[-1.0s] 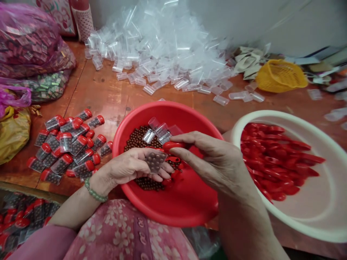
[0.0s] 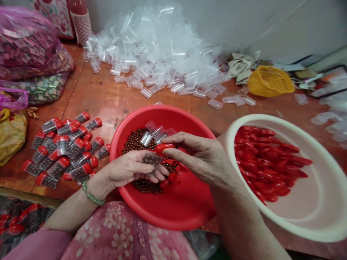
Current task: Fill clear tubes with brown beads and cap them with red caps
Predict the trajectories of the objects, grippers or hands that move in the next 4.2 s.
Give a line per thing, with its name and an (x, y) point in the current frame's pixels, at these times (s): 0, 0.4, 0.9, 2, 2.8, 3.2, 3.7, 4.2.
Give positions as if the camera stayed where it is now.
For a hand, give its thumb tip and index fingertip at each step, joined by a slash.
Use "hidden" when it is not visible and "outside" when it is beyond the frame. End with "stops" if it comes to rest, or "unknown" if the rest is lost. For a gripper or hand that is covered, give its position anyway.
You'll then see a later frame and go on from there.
clear plastic tube: (151, 160) (153, 162) (154, 162) (145, 162) (150, 157) (148, 162) (133, 165) hidden
red cap: (165, 149) (164, 155) (172, 150) (148, 153) (154, 145) (151, 149) (136, 151) hidden
left hand: (160, 170)/(164, 165) (164, 170)/(163, 169) (163, 170)/(166, 161) (161, 169)/(157, 168) (143, 134)/(159, 144) (147, 137)/(161, 151) (130, 140)/(141, 157) (68, 140)/(65, 130)
right hand: (164, 150)/(160, 144) (167, 156)/(161, 154) (175, 153)/(173, 145) (143, 167)/(144, 149) (147, 160)/(156, 135) (142, 166)/(147, 145) (149, 171)/(150, 141) (155, 150)/(153, 148)

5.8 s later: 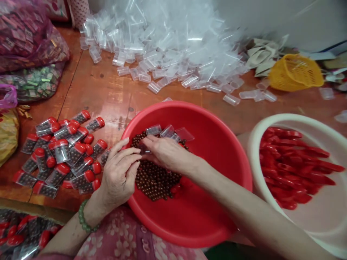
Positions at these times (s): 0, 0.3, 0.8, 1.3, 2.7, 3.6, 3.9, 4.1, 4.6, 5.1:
clear plastic tube: (145, 150) (146, 154) (149, 162) (152, 173) (171, 173) (170, 170) (164, 165) (162, 165) (158, 162) (157, 161)
red cap: hidden hidden hidden hidden hidden hidden (178, 147) (184, 159) (179, 183) (180, 182)
red plastic basin: (185, 173) (186, 172) (187, 165) (187, 172) (184, 175) stops
left hand: (136, 161)/(144, 159) (136, 162)/(144, 159) (137, 161)/(145, 159) (137, 169)/(148, 154) (189, 191)/(183, 181) (186, 179)/(182, 168) (187, 181)/(177, 164) (187, 181)/(173, 163) (181, 177)/(167, 164) (184, 176)/(168, 162)
right hand: (144, 154)/(143, 150) (152, 142)/(151, 147) (141, 181)/(136, 180) (153, 189)/(140, 169) (195, 192)/(198, 177) (161, 162)/(158, 163) (175, 154)/(168, 154) (188, 165)/(174, 154) (182, 194)/(176, 176) (181, 188)/(185, 186)

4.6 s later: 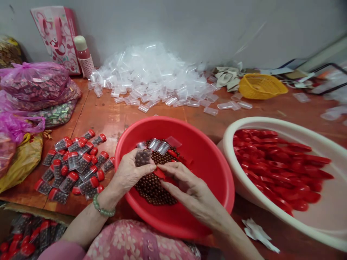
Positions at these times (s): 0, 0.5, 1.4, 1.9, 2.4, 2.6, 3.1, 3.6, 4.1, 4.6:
clear plastic tube: (143, 158) (142, 157) (147, 160) (154, 163) (153, 165) (156, 170) (152, 168) (152, 166) (151, 165) (151, 161)
red cap: (159, 173) (158, 170) (176, 158) (169, 157) (164, 160) (164, 164) (163, 162) (163, 159) (162, 159) (162, 152)
left hand: (159, 166)/(151, 160) (159, 164)/(151, 158) (160, 163)/(156, 160) (164, 168)/(161, 172) (165, 170)/(160, 175) (166, 174)/(162, 177) (166, 173)/(160, 177) (162, 173)/(161, 171) (163, 172)/(161, 170) (158, 169)/(162, 163)
right hand: (163, 181)/(157, 167) (161, 176)/(160, 170) (173, 162)/(174, 152) (172, 160)/(168, 148) (169, 163)/(158, 156) (177, 168)/(159, 161) (170, 166)/(158, 159) (171, 162)/(160, 153) (169, 161)/(158, 155) (167, 155)/(161, 146)

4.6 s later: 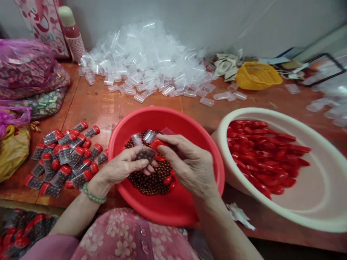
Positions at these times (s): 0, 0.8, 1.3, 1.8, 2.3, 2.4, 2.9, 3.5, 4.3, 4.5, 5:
clear plastic tube: (146, 154) (141, 154) (142, 154) (150, 146) (146, 149) (147, 150) (147, 152) (143, 156) (149, 158) (151, 158) (105, 151)
red cap: (157, 145) (149, 141) (148, 143) (160, 137) (151, 143) (153, 145) (152, 146) (149, 144) (153, 145) (154, 146) (121, 151)
left hand: (153, 162)/(157, 156) (143, 147)/(149, 154) (145, 148)/(154, 151) (148, 146)/(157, 140) (149, 148)/(154, 138) (149, 149)/(154, 139) (150, 148)/(160, 146) (141, 142)/(155, 152) (136, 138)/(152, 145) (128, 137)/(143, 144) (132, 160)/(142, 158)
right hand: (163, 148)/(156, 139) (149, 142)/(149, 138) (148, 142)/(149, 140) (156, 137)/(158, 134) (149, 143)/(150, 141) (151, 144)/(151, 142) (150, 147)/(151, 145) (135, 160)/(142, 137) unknown

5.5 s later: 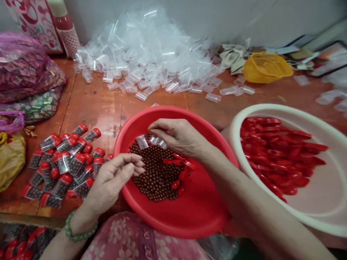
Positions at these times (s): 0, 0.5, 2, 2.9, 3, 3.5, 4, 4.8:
clear plastic tube: hidden hidden hidden (155, 172) (155, 170) (153, 166) (164, 174) (170, 175)
left hand: (136, 165)/(142, 161) (144, 145)/(147, 144) (142, 143)/(144, 142) (166, 187)/(168, 156) (168, 184)/(171, 157) (167, 178)/(170, 164) (179, 185)/(178, 173) (185, 185)/(183, 173)
right hand: (147, 134)/(145, 136) (152, 143)/(152, 134) (145, 175)/(143, 182) (157, 185)/(145, 176) (158, 182)/(146, 172) (164, 179)/(168, 176) (185, 179)/(186, 170) (173, 164)/(168, 162)

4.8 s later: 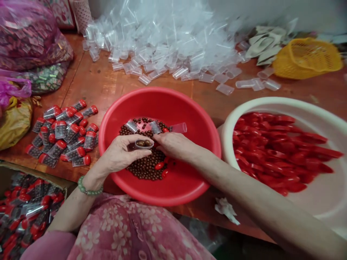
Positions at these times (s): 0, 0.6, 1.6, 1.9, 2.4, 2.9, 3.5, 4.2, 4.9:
clear plastic tube: (143, 145) (134, 146) (139, 151) (138, 149) (136, 149) (134, 148) (131, 149) (128, 146) (126, 151)
red cap: hidden (152, 142) (154, 139) (154, 144) (148, 147) (137, 139) (137, 138) (133, 138) (129, 140)
left hand: (152, 153)/(155, 145) (149, 155)/(145, 148) (148, 161)/(151, 155) (147, 162)/(149, 157) (147, 159)/(148, 156) (146, 161)/(145, 157) (144, 157)/(139, 158) (135, 152)/(134, 157) (130, 132)/(134, 144)
right hand: (158, 147)/(155, 145) (159, 128)/(159, 125) (154, 144)/(150, 131) (155, 144)/(151, 131) (151, 150)/(140, 139) (141, 140)/(134, 131) (140, 139)/(139, 136) (124, 153)/(129, 131) (121, 155)/(121, 133)

